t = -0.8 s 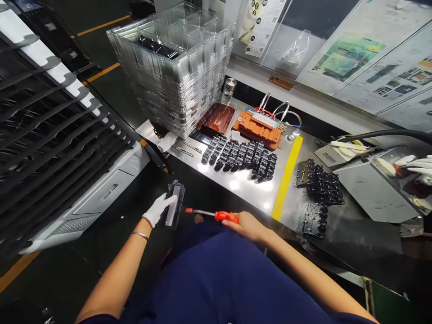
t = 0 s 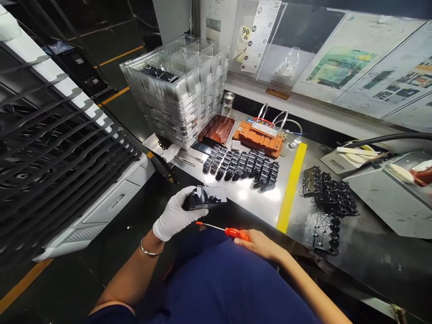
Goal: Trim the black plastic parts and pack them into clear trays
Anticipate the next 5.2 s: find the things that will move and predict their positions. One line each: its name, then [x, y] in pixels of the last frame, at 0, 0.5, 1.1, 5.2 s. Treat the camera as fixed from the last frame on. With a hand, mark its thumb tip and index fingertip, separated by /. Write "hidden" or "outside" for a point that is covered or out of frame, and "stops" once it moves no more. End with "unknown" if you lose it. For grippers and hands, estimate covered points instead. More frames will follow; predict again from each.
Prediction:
red air blow gun: [234, 233] [254, 236] [265, 237] [222, 224]
long black plastic part: [205, 197] [192, 213] [209, 218] [286, 198]
long black plastic part: [272, 176] [272, 176] [272, 176] [178, 215]
left hand: [205, 211]/[198, 191] [200, 198]/[201, 209] [214, 225]/[211, 214] [174, 207]/[175, 205]
right hand: [233, 239]/[245, 247] [253, 239]/[263, 247] [264, 242]/[272, 251] [220, 232]/[231, 238]

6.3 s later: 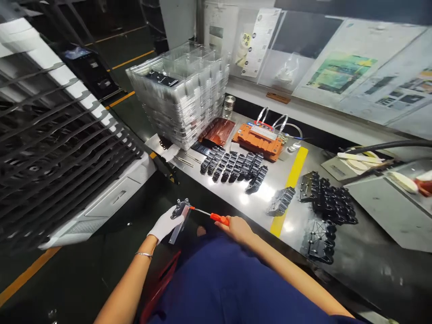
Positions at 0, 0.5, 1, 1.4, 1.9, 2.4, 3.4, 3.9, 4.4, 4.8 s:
red air blow gun: [218, 218] [273, 249] [296, 260] [269, 238] [212, 221] [206, 229] [225, 213] [267, 236] [286, 242] [271, 228]
long black plastic part: [179, 221] [239, 208] [275, 196] stops
long black plastic part: [258, 178] [258, 178] [262, 178] [214, 222] [170, 227] [169, 216] [189, 214] [246, 199] [267, 192] [267, 192]
long black plastic part: [254, 167] [254, 167] [254, 167] [254, 167] [254, 167] [254, 167] [254, 167] [254, 167] [257, 170] [223, 204]
left hand: [184, 217]/[182, 207] [247, 208]/[243, 202] [276, 187]/[270, 182] [221, 213]/[219, 211] [172, 218]/[173, 218] [166, 207]/[170, 208] [195, 209]/[191, 205] [251, 200]/[249, 192] [274, 176]/[270, 172] [232, 204]/[227, 200]
right hand: [216, 222]/[225, 229] [273, 252]/[284, 265] [295, 264]/[301, 276] [267, 243]/[276, 254] [209, 229]/[222, 236] [202, 234]/[215, 241] [223, 216]/[232, 222] [267, 239]/[273, 248] [287, 245]/[288, 254] [270, 233]/[276, 241]

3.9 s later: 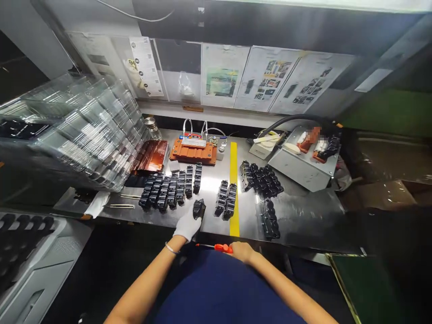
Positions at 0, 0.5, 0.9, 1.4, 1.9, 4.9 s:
red air blow gun: [221, 248] [237, 244] [221, 239] [160, 267] [154, 274] [170, 255]
long black plastic part: [198, 216] [214, 198] stops
long black plastic part: [197, 178] [200, 180] [179, 233] [120, 299] [112, 291] [205, 197]
long black plastic part: [189, 181] [189, 181] [189, 181] [189, 181] [189, 181] [136, 276]
left hand: [198, 218]/[195, 209] [211, 183]/[208, 179] [180, 233]/[177, 229] [108, 295]/[116, 287] [97, 292]/[108, 284] [118, 271]/[132, 272]
right hand: [220, 253]/[230, 256] [237, 248]/[243, 254] [220, 246]/[229, 249] [157, 284]/[176, 276] [149, 288]/[168, 286] [168, 266]/[185, 261]

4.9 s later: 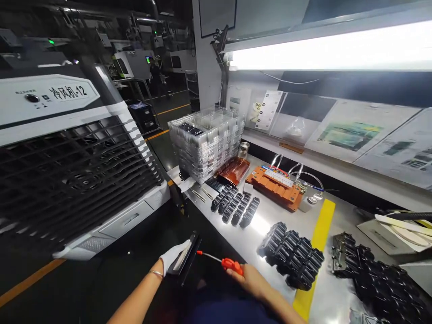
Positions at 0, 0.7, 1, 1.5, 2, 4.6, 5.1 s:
red air blow gun: [230, 265] [205, 276] [201, 275] [212, 258] [236, 279] [270, 303] [218, 263]
long black plastic part: [187, 257] [169, 245] [181, 237] [178, 248] [189, 251] [267, 234] [267, 234]
long black plastic part: [250, 212] [250, 212] [250, 212] [250, 212] [250, 212] [243, 242] [180, 246]
left hand: [188, 240]/[191, 251] [171, 231]/[173, 233] [181, 230]/[180, 228] [181, 243]/[183, 236] [193, 249]/[196, 239] [241, 247]/[238, 237] [185, 239]/[185, 242]
right hand: [226, 273]/[242, 284] [201, 281]/[215, 296] [197, 280]/[210, 293] [208, 260]/[218, 273] [231, 282]/[246, 303] [266, 306]/outside [212, 266]/[223, 286]

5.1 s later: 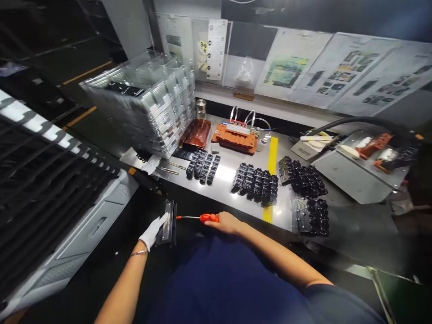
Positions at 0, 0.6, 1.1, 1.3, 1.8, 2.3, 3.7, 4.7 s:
red air blow gun: [208, 218] [197, 228] [196, 230] [201, 216] [209, 217] [247, 217] [188, 209] [192, 217]
long black plastic part: [167, 223] [154, 224] [166, 219] [166, 225] [174, 225] [231, 174] [226, 174] [226, 174]
long black plastic part: [213, 169] [213, 169] [213, 169] [213, 169] [213, 169] [213, 169] hidden [163, 201]
left hand: [170, 215]/[171, 217] [153, 216]/[156, 216] [165, 211]/[164, 209] [168, 218]/[166, 217] [176, 222]/[172, 217] [233, 179]/[228, 176] unknown
right hand: [204, 223]/[217, 231] [193, 234]/[209, 238] [193, 235]/[207, 237] [196, 220]/[208, 225] [206, 221]/[217, 226] [247, 220]/[253, 227] [185, 215]/[200, 219] [188, 221]/[201, 225]

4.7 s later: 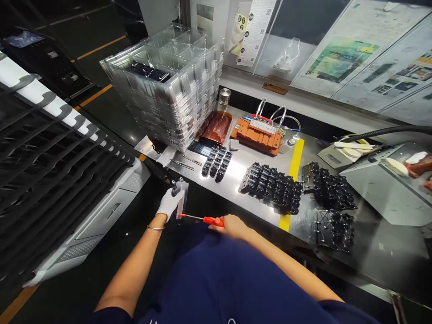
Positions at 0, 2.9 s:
red air blow gun: [212, 221] [204, 217]
long black plastic part: [180, 198] [244, 175]
right hand: [209, 226]/[221, 230] [199, 223]/[213, 228]

